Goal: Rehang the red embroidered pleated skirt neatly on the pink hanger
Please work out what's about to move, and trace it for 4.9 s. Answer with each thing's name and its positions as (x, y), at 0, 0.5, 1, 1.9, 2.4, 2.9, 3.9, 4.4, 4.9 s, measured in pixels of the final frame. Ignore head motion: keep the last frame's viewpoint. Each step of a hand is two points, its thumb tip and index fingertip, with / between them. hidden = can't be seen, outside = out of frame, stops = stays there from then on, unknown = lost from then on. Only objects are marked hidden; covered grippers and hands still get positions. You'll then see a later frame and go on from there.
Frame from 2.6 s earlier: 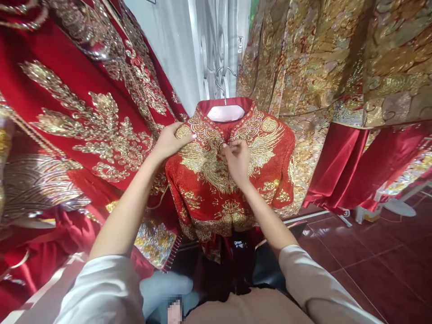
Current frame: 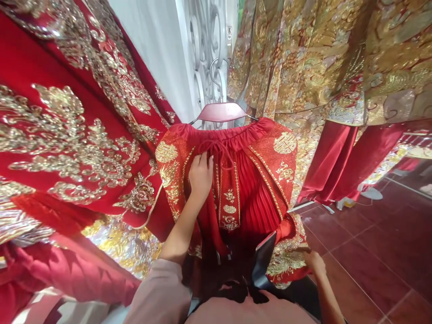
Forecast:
red jacket with gold embroidery: (289, 252) (301, 253) stops
red embroidered pleated skirt: (226, 189) (228, 191) (230, 192) (231, 192) (233, 189) (231, 184) (230, 181) (228, 188) (229, 195)
right hand: (305, 250)/(304, 254) (280, 175)/(278, 167) (238, 161)/(232, 152) (227, 180)/(225, 185) (218, 180)/(217, 186) (220, 179)/(221, 184) (230, 205)/(232, 210) (263, 137)/(264, 133) (281, 127)/(288, 126)

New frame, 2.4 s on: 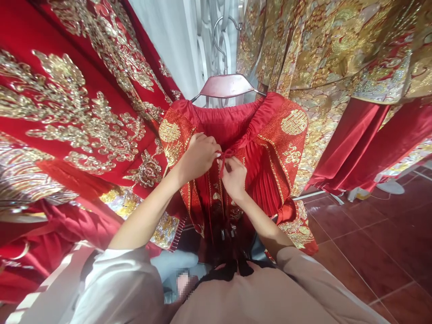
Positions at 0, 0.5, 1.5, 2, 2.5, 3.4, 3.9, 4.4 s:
red embroidered pleated skirt: (233, 169) (231, 165) (231, 162) (228, 168) (228, 174) (229, 194) (231, 187) (232, 180)
left hand: (218, 152)/(218, 157) (217, 153)/(219, 156) (207, 152)/(216, 156) (190, 122)/(191, 124) (156, 122)/(149, 126) (179, 154)/(172, 158) (157, 129)/(151, 134) (212, 141)/(208, 139)
right hand: (220, 161)/(219, 168) (221, 160)/(223, 166) (232, 187)/(233, 192) (270, 117)/(272, 113) (291, 106)/(299, 105) (296, 101)/(276, 119) (297, 97)/(293, 102) (291, 117)/(283, 128)

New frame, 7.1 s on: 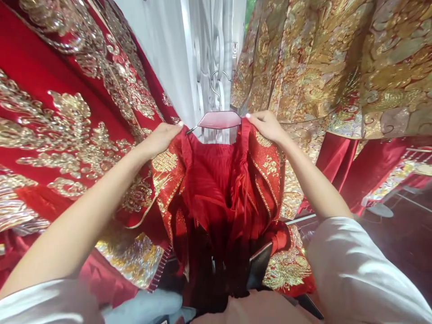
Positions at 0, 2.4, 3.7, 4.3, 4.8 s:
left hand: (181, 124)/(177, 141) (198, 234)/(200, 237) (225, 230)/(227, 233) (218, 231)/(220, 234) (213, 224)/(214, 220)
right hand: (247, 116)/(250, 129) (228, 226)/(226, 232) (224, 227)/(229, 236) (224, 190)/(225, 202) (226, 220)/(232, 232)

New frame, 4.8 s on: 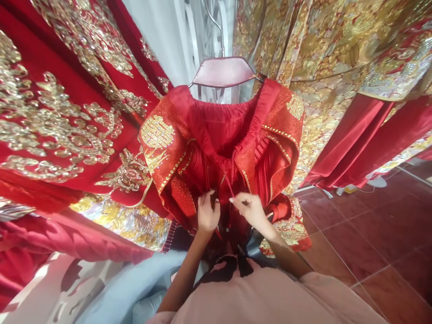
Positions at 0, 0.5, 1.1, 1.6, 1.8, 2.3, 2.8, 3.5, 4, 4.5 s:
red embroidered pleated skirt: (225, 164) (224, 164) (225, 169) (225, 181) (227, 182) (222, 179) (224, 179) stops
left hand: (216, 199)/(217, 195) (230, 177)/(234, 184) (225, 184)/(226, 193) (200, 140)/(183, 141) (148, 118)/(125, 117) (163, 120)/(162, 121) (157, 110)/(160, 112) (234, 136)/(231, 143) (191, 125)/(196, 130) (203, 115)/(198, 130)
right hand: (231, 196)/(237, 207) (238, 191)/(234, 192) (231, 179)/(227, 178) (290, 120)/(283, 126) (320, 116)/(315, 119) (252, 119)/(252, 99) (271, 118)/(262, 126) (232, 137)/(219, 126) (255, 122)/(254, 127) (258, 121)/(265, 127)

